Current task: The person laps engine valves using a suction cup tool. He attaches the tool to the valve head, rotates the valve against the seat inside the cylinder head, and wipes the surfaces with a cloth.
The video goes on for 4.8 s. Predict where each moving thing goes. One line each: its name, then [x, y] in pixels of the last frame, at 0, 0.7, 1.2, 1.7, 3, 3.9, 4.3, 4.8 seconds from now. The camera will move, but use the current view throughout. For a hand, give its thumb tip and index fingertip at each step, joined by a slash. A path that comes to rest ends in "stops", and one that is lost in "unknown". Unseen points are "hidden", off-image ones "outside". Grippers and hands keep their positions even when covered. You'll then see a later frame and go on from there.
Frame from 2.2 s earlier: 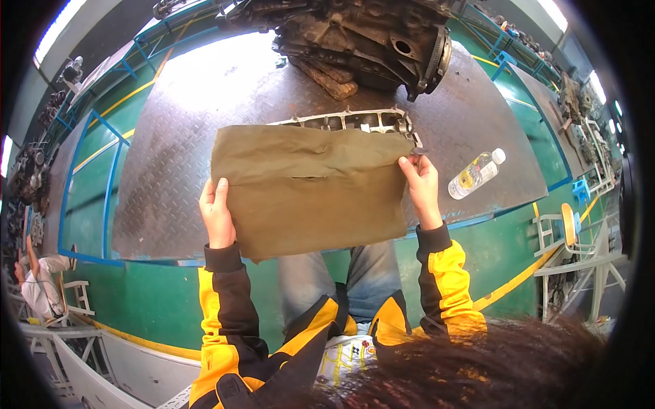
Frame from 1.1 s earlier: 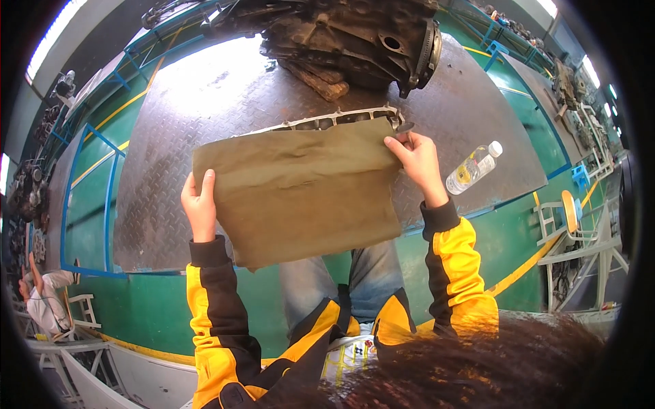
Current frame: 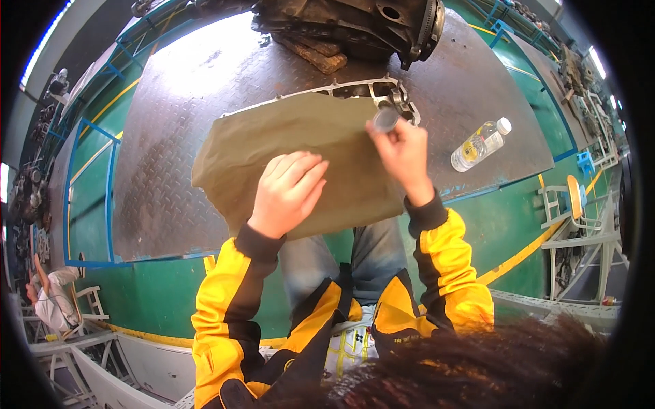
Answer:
metal engine valve: [386, 121] [352, 147] [352, 138] [350, 138] [353, 144] [347, 154] [353, 152] [368, 156]
left hand: [316, 182]/[321, 168] [321, 158]/[323, 134] [313, 155]/[313, 131] [313, 156]/[314, 129] [308, 155]/[311, 131] stops
right hand: [371, 129]/[377, 129] [345, 151]/[340, 134] [348, 143]/[342, 132] [341, 149]/[337, 136] [348, 146]/[342, 136] [352, 151]/[335, 134] [364, 147]/[341, 129] [364, 172]/[373, 167]

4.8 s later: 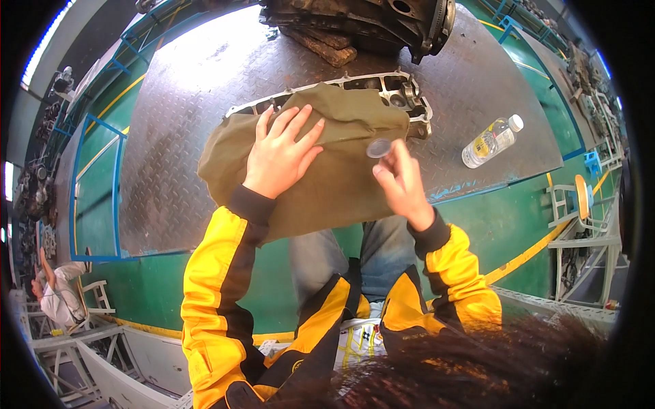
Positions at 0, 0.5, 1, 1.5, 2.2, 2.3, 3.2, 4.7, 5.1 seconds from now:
metal engine valve: [380, 150] [356, 154] [411, 112] [405, 104] [410, 104] [410, 104] [358, 138] stops
left hand: [317, 149]/[323, 124] [315, 152]/[318, 126] [266, 130]/[252, 103] [246, 119]/[240, 116] [336, 144]/[336, 131] [338, 144]/[337, 131] [326, 147]/[329, 128] [321, 148]/[321, 131] [319, 148]/[319, 131]
right hand: [376, 167]/[385, 162] [360, 173]/[356, 167] [392, 124]/[407, 113] [387, 118]/[399, 121] [392, 121]/[404, 124] [394, 121]/[405, 125] [362, 141]/[358, 130] [364, 141]/[358, 125] [358, 146]/[357, 134]

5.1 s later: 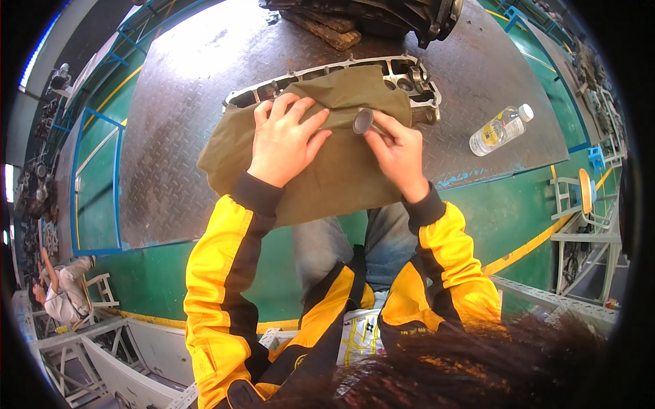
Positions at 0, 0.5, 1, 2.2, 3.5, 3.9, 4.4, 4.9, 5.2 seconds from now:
metal engine valve: [364, 123] [371, 163] [349, 139] [333, 146] [337, 143] [355, 158] [351, 171] [339, 153] [333, 139]
right hand: [366, 131]/[366, 118] [371, 174]/[356, 180] [350, 165]/[341, 172] [336, 165]/[329, 169] [340, 164]/[332, 168] [343, 164]/[334, 167] [339, 168]/[330, 168] stops

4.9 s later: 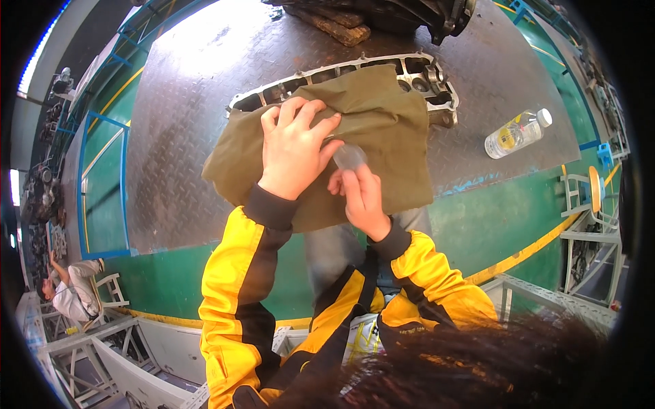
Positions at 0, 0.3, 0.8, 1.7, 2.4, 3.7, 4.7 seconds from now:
metal engine valve: [350, 158] [344, 145] [344, 146] [334, 145] [343, 147] [360, 161] [356, 157]

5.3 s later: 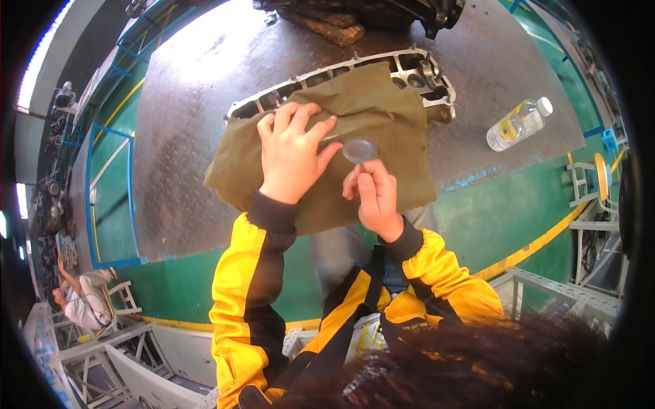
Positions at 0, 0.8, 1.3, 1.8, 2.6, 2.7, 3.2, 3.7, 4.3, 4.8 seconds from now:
metal engine valve: [359, 152] [357, 162] [348, 147] [345, 144] [356, 163] [347, 156] [341, 145] [345, 145] [354, 165] [354, 157]
right hand: [358, 172]/[352, 174] [353, 172]/[349, 176] [353, 167]/[348, 172] [351, 173]/[344, 177] [349, 176]/[341, 176] [349, 175]/[340, 175] [349, 168]/[340, 173] [351, 171]/[341, 172] [348, 169]/[340, 171] [350, 165]/[341, 166]

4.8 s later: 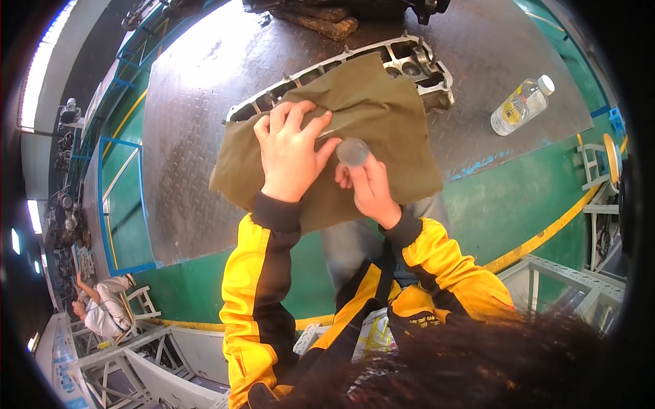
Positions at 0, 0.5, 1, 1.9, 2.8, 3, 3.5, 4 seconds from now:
metal engine valve: [352, 152] [340, 143] [340, 140] [343, 143] [348, 146] [356, 157] [346, 152] [341, 141]

